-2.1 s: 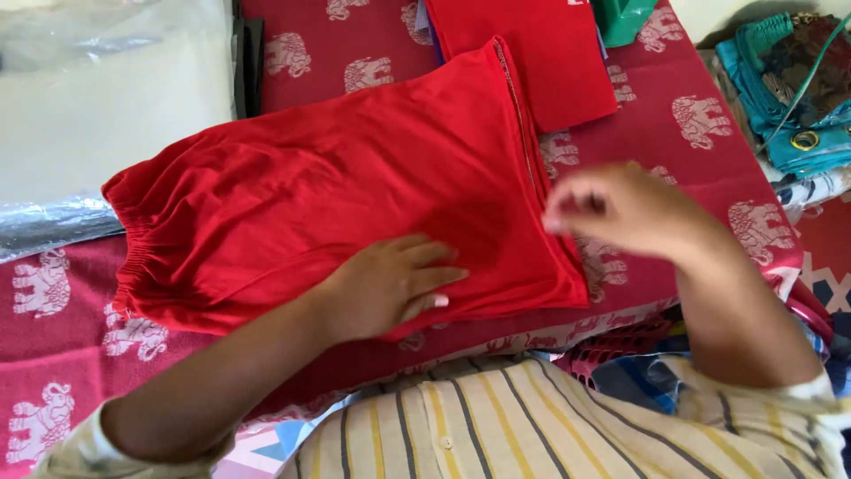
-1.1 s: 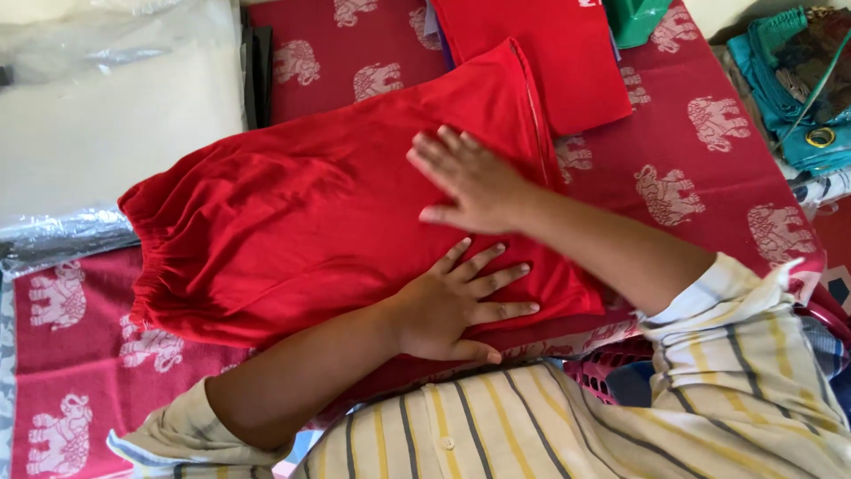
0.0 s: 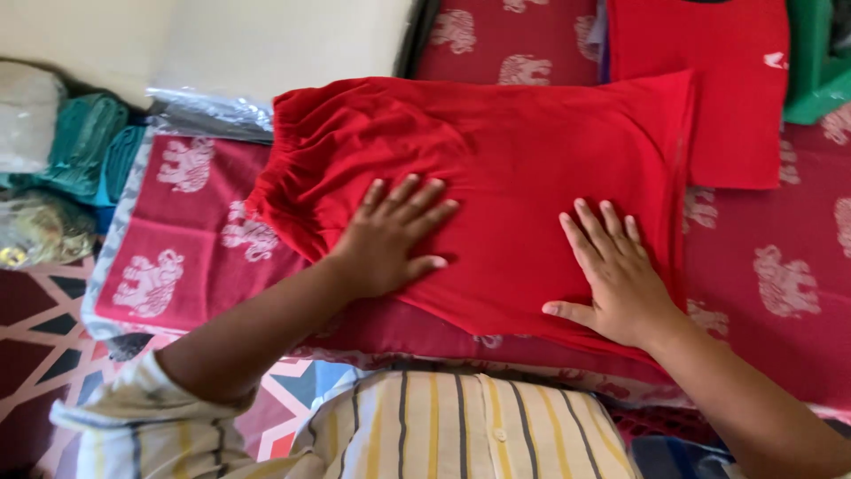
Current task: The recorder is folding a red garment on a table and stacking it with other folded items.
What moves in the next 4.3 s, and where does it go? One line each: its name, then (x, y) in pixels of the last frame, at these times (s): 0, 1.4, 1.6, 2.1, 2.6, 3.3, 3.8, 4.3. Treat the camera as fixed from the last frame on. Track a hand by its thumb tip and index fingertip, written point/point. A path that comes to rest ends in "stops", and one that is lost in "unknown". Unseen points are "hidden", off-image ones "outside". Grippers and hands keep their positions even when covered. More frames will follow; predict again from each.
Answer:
red shorts with elastic waistband: (479, 200) (479, 200) (479, 200) (479, 200) (479, 200) (483, 190) (476, 176) (474, 160)
left hand: (448, 267)/(455, 204) (414, 156)/(402, 87) (375, 164)/(367, 99) (356, 162)/(336, 100) (438, 279)/(451, 212) (365, 286)/(385, 255) (387, 273)/(392, 263) (394, 226)/(395, 230)
right hand: (544, 312)/(563, 218) (465, 171)/(471, 106) (495, 158)/(497, 107) (607, 137)/(652, 80) (530, 296)/(542, 222) (608, 335)/(614, 288) (654, 345)/(628, 325) (682, 247)/(675, 211)

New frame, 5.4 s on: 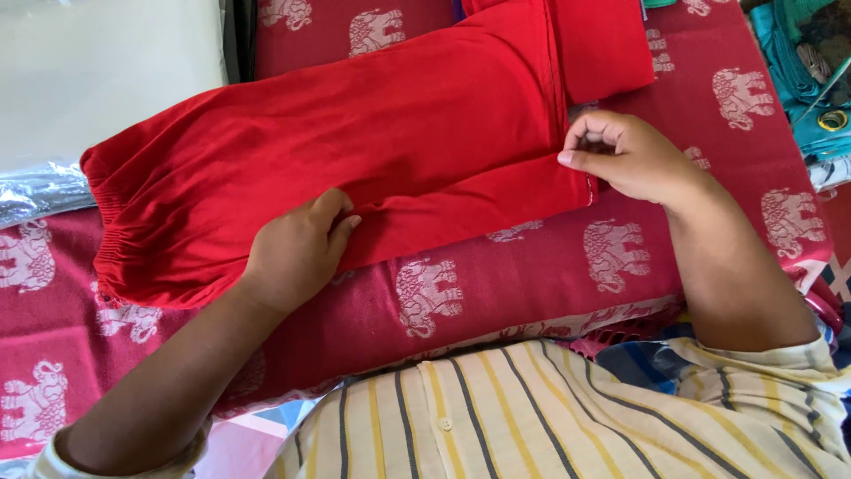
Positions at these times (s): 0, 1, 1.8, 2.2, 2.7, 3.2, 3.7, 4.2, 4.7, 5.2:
red shorts with elastic waistband: (352, 162) (342, 161) (354, 178) (337, 166) (200, 203) (199, 188) (186, 235) (190, 204) (189, 201) (174, 206)
left hand: (353, 220)/(342, 215) (294, 288)/(288, 221) (311, 292)/(298, 216) (424, 315)/(416, 235) (422, 291)/(388, 220) (391, 280)/(377, 260) (394, 292)/(362, 232) (402, 297)/(360, 234) stops
right hand: (563, 159)/(567, 161) (523, 241)/(519, 168) (564, 216)/(544, 186) (562, 196)/(546, 172) (325, 114)/(289, 55) (152, 274)/(137, 275) (183, 204)/(150, 201) (158, 69)/(146, 93) (249, 148)/(184, 109) (93, 74)/(34, 48)

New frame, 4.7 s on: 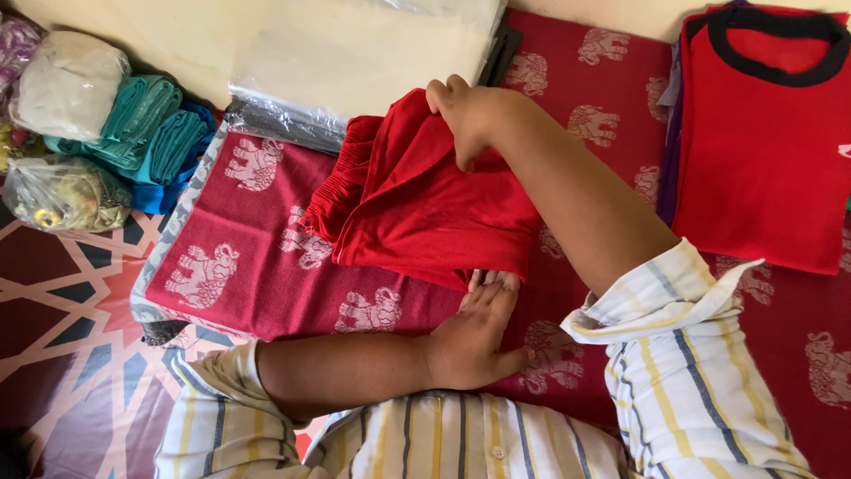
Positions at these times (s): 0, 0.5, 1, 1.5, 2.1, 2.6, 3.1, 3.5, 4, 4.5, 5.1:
red shorts with elastic waistband: (428, 193) (423, 192) (430, 189) (451, 186) (570, 226) (577, 233) (581, 236) (579, 234) (578, 235) (563, 238) (563, 226)
left hand: (529, 355)/(519, 280) (529, 355)/(517, 277) (501, 343)/(508, 303) (534, 345)/(541, 284) (640, 418)/(671, 350) (661, 363)/(663, 364) (669, 377)/(659, 381) (667, 375)/(665, 377) (594, 362)/(582, 319) (509, 308)/(555, 298) (487, 305)/(517, 290)
right hand: (467, 166)/(437, 116) (404, 68)/(382, 37) (525, 126)/(532, 116) (544, 118)/(553, 108) (697, 156)/(698, 167) (693, 186)/(693, 183) (703, 176)/(708, 179) (715, 157)/(718, 161) (672, 168)/(676, 164) (555, 178)/(565, 155) (553, 139)/(552, 105)

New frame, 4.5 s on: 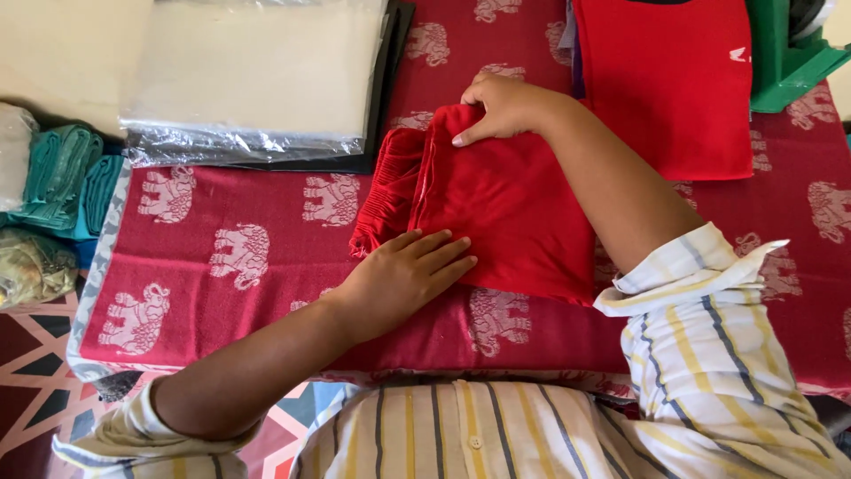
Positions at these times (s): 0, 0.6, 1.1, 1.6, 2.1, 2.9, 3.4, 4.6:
left hand: (434, 282)/(474, 262) (403, 285)/(429, 263) (520, 346)/(560, 291) (553, 352)/(595, 300) (547, 301)/(589, 279) (498, 229)/(488, 149) (458, 196)/(428, 130) (358, 238)/(408, 209)
right hand: (455, 145)/(463, 120) (436, 107)/(427, 72) (551, 103)/(558, 105) (574, 110)/(579, 115) (590, 131)/(591, 130) (499, 193)/(512, 128) (526, 202)/(563, 140) (570, 266)/(528, 242)

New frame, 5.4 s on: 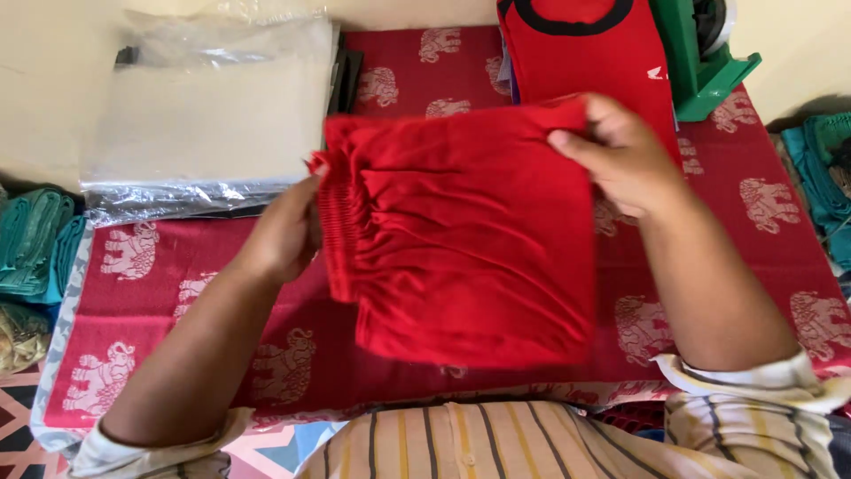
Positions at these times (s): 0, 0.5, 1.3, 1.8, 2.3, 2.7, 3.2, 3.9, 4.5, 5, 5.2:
red shorts with elastic waistband: (459, 233) (454, 239) (452, 232) (452, 232) (452, 232) (452, 232) (447, 239) (475, 186) (597, 14) (605, 30) (601, 30)
left hand: (326, 173)/(355, 195) (366, 207)/(344, 149) (437, 241)/(419, 167) (453, 285)/(450, 221) (450, 285)/(455, 227) (343, 231)/(327, 220) (382, 240)/(353, 221) (399, 170)/(360, 129) (524, 5)/outside (539, 62)/(530, 68) (527, 80)/(521, 84)
right hand: (548, 144)/(546, 113) (522, 175)/(521, 115) (476, 212)/(506, 148) (471, 295)/(476, 221) (522, 309)/(532, 231) (547, 231)/(559, 206) (510, 235)/(521, 194) (549, 204)/(546, 104) (679, 24)/outside (693, 71)/(696, 8) (702, 80)/(694, 52)

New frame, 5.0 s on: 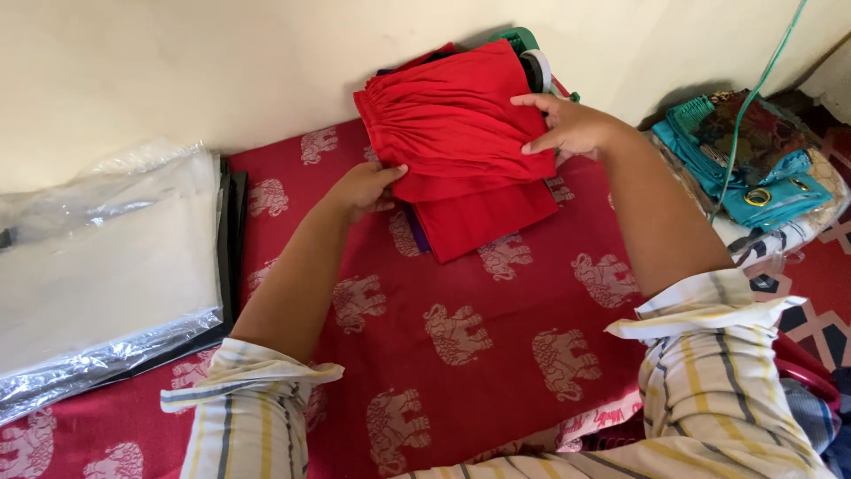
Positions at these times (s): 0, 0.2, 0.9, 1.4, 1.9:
red shorts with elastic waistband: (456, 124) (456, 123) (436, 114) stops
left hand: (406, 166)/(405, 169) (404, 181)/(403, 183) (438, 162)/(417, 122) (435, 161)/(418, 125) (445, 164)/(424, 124)
right hand: (525, 147)/(511, 99) (540, 149)/(527, 127) (421, 102)/(432, 74) (424, 109)/(436, 79) (462, 172)/(464, 128)

